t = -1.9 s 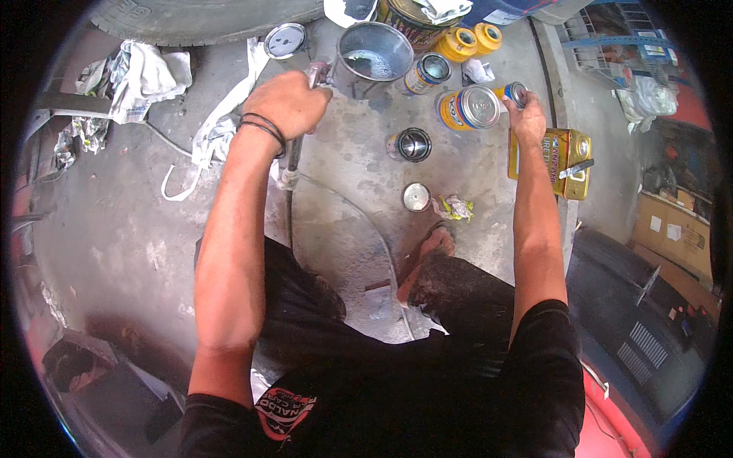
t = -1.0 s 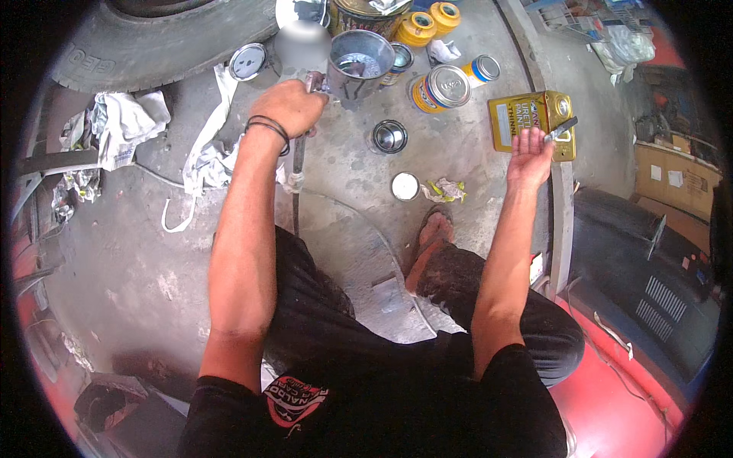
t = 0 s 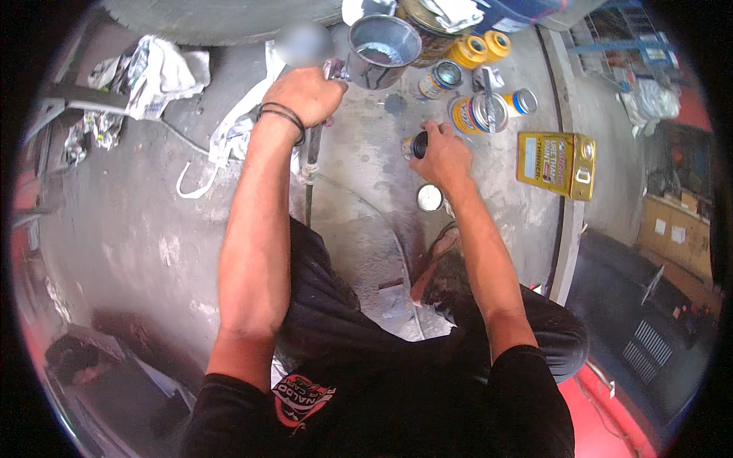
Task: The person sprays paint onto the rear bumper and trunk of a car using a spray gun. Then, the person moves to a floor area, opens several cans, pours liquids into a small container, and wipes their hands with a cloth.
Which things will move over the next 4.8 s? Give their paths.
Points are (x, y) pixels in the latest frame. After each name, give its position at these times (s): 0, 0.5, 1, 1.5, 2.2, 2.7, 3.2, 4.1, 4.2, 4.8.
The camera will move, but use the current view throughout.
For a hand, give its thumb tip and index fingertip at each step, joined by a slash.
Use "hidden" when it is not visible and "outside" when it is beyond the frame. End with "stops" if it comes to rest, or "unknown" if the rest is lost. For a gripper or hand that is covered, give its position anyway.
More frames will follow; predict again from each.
spray gun with metal cup: (359, 66) (322, 59) (323, 63) (331, 74) (357, 74) (337, 82) (323, 99) (332, 98) stops
small open blue and yellow paint can: (417, 145) (385, 66) stops
small open blue and yellow paint can: (441, 79) (441, 79) (443, 79) (441, 100) (423, 134) (423, 134) (423, 134) (423, 134) (423, 134) (418, 139)
gold rectangular paint thinner tin: (555, 164) (555, 164) (555, 164) (555, 164) (555, 164) (555, 164) (561, 162) (564, 165) (565, 166) (583, 187)
left hand: (339, 85)/(322, 105) (291, 90)/(285, 99) (305, 87)/(293, 112) (317, 94)/(294, 103) (347, 92)/(327, 107) (332, 97)/(311, 111) (319, 110)/(303, 118) (321, 124)/(286, 100) (330, 130)/(299, 102) (423, 160)/(410, 124)
right hand: (414, 155)/(431, 124) (380, 79)/(395, 40) (423, 95)/(466, 90) (425, 103)/(464, 92) (470, 173)/(501, 174) (549, 212)/(577, 207) (549, 176)/(575, 183) (550, 177)/(578, 185) (549, 176)/(576, 184) (552, 213)/(594, 211)

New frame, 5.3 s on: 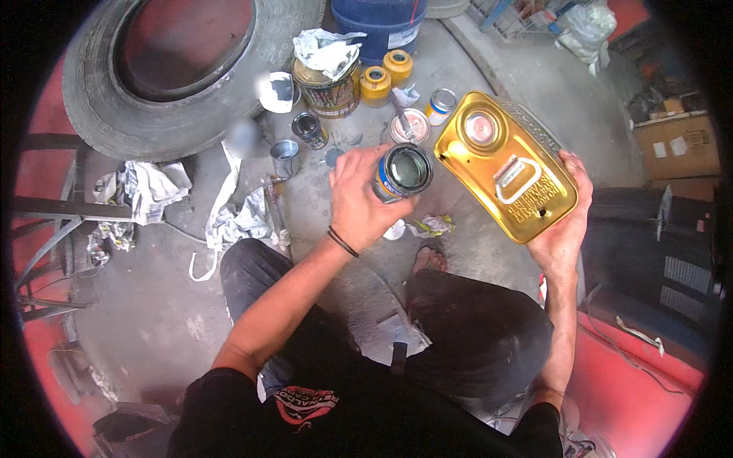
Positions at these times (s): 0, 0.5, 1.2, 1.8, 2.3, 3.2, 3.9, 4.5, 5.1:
small open blue and yellow paint can: (402, 173) (406, 146) (401, 157) (404, 160) (403, 169) (416, 144) (417, 190) (383, 172) (387, 170)
gold rectangular paint thinner tin: (507, 166) (491, 134) (488, 123) (504, 124) (511, 128) (495, 135) (496, 169) (499, 142) (498, 141)
left hand: (406, 199)/(391, 151) (410, 174)/(393, 121) (404, 185)/(386, 135) (407, 190)/(390, 142) (404, 197)/(390, 152) (420, 173)/(399, 122) (422, 211)/(407, 170) (393, 186)/(373, 158) (338, 158)/(302, 152)
right hand: (516, 203)/(569, 161) (519, 183)/(574, 124) (522, 180)/(537, 129) (527, 186)/(532, 153) (536, 185)/(541, 157) (518, 184)/(545, 137) (494, 202)/(531, 178) (497, 166)/(521, 159) (383, 196)/(400, 161)

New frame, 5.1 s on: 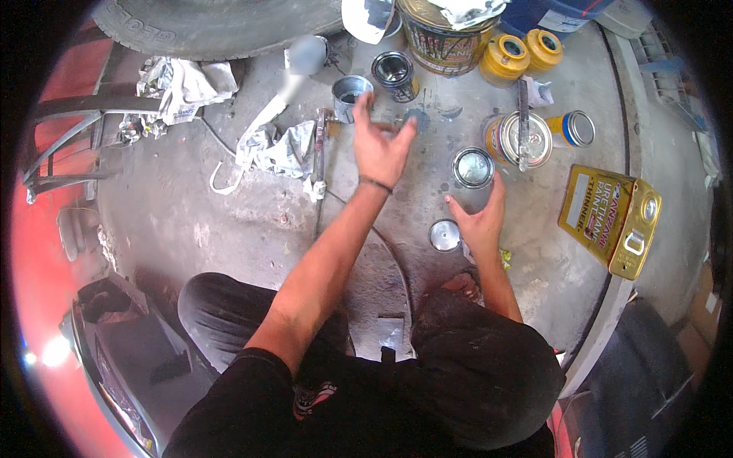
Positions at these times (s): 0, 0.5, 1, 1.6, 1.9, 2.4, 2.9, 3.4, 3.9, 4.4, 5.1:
small open blue and yellow paint can: (395, 76) (402, 86) (476, 215) (507, 224) (501, 217) (488, 213) (476, 204) (423, 178) (425, 185) (438, 184) (443, 188)
small open blue and yellow paint can: (472, 169) (475, 181) (510, 250) (533, 257) (531, 245) (524, 236) (515, 227) (485, 205) (465, 199) (471, 199) (489, 213)
left hand: (420, 128)/(377, 99) (419, 104)/(384, 72) (460, 225)/(478, 188) (494, 249)/(518, 216) (493, 243)/(513, 205) (482, 236)/(493, 194) (471, 225)/(476, 179) (419, 204)/(415, 148) (406, 210)/(441, 169) (413, 210)/(470, 182) (435, 212)/(445, 163)
right hand: (452, 197)/(492, 168) (454, 190)/(487, 163) (488, 256)/(531, 233) (522, 278)/(554, 250) (523, 270)/(552, 236) (516, 255)/(538, 219) (508, 250)/(534, 210) (464, 219)/(504, 185) (454, 218)/(483, 181) (458, 219)/(488, 182) (467, 229)/(505, 194)

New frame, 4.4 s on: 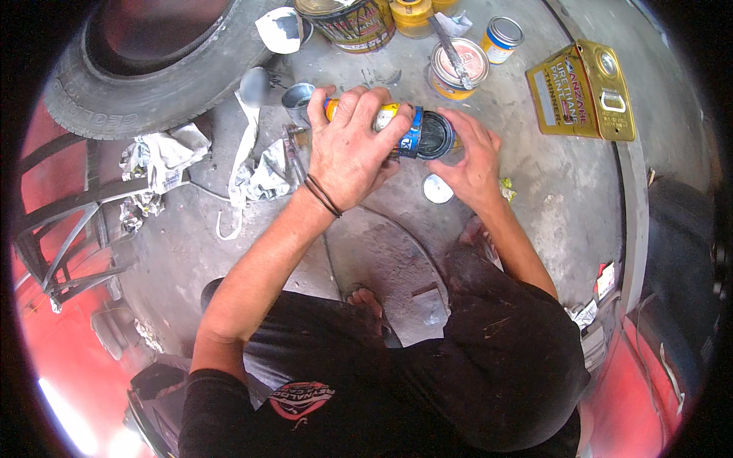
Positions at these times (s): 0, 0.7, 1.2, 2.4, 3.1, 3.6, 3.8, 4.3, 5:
small open blue and yellow paint can: (387, 126) (401, 133) (453, 139) (440, 133) (381, 86) stops
small open blue and yellow paint can: (435, 135) (459, 141) (496, 150) (488, 142) (465, 116) (465, 116) (463, 118) (486, 147) (507, 140)
gold rectangular paint thinner tin: (581, 93) (581, 93) (581, 93) (581, 93) (581, 93) (580, 96) (578, 95) (567, 159) (583, 165)
left hand: (385, 165)/(413, 111) (409, 161)/(392, 111) (460, 167)/(452, 122) (448, 155)/(426, 111) (403, 99)/(365, 73) (450, 152)/(422, 118) (471, 139)/(444, 98) (487, 169)/(478, 125) (505, 163)/(503, 119)
right hand: (435, 160)/(442, 112) (448, 166)/(465, 117) (501, 178)/(503, 126) (491, 166)/(491, 112) (477, 148)/(503, 117) (571, 133)/(612, 131) (567, 127)/(611, 123) (566, 206)/(616, 179) (578, 220)/(613, 184)

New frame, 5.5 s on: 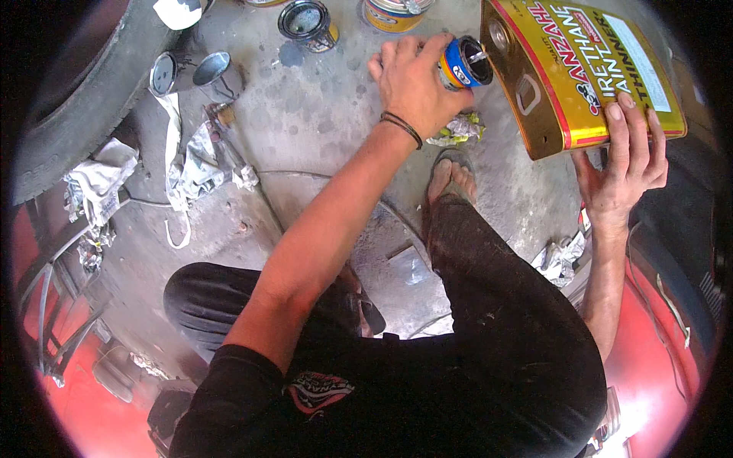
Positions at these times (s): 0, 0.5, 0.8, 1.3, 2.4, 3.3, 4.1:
small open blue and yellow paint can: (308, 25) (308, 25) (308, 25) (308, 25) (308, 25) (324, 47) (342, 38)
small open blue and yellow paint can: (463, 64) (446, 57) (426, 65) (436, 59) (427, 53) (387, 64) (405, 59)
gold rectangular paint thinner tin: (578, 71) (575, 81) (573, 102) (552, 93) (537, 8) stops
left hand: (463, 94)/(450, 43) (450, 86)/(430, 34) (429, 91)/(411, 43) (445, 93)/(425, 42) (324, 45)/(278, 26) (324, 80)/(336, 16) (348, 68)/(373, 8)
right hand: (569, 141)/(607, 102) (576, 135)/(617, 103) (590, 135)/(631, 108) (559, 130)/(602, 98) (474, 82)/(510, 58) (384, 88)/(397, 35) (395, 84)/(420, 36)

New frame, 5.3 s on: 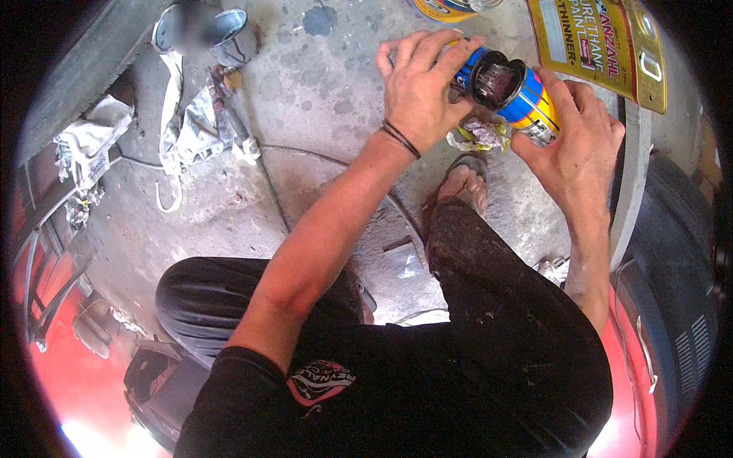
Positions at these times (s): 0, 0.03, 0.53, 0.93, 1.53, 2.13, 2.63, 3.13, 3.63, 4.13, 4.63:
spray gun with metal cup: (228, 60) (228, 60) (228, 60) (228, 60) (228, 60) (228, 60) (228, 60) (228, 60) (244, 51) (208, 72) (258, 58)
small open blue and yellow paint can: (472, 69) (472, 69) (446, 61) (390, 41) (360, 32) (342, 21) (299, 64) (354, 67) (375, 70) (451, 57) outside
small open blue and yellow paint can: (519, 98) (519, 99) (513, 92) (458, 66) (430, 60) (412, 37) outside outside outside outside hidden
left hand: (469, 98)/(481, 48) (469, 99)/(480, 49) (441, 93)/(439, 31) (393, 78)/(379, 8) (362, 67)/(405, 14) (347, 58)/outside (330, 78)/(269, 54) (376, 88)/(320, 54) (233, 66)/(205, 80) (190, 115)/(175, 94) (227, 107)/(195, 78)
right hand: (532, 133)/(542, 73) (532, 133)/(542, 73) (508, 122)/(530, 63) (435, 90)/(467, 43) (414, 84)/(440, 29) (393, 66)/(422, 14) (346, 5)/outside (372, 92)/(372, 37) (364, 99)/(370, 40) (432, 113)/outside unknown

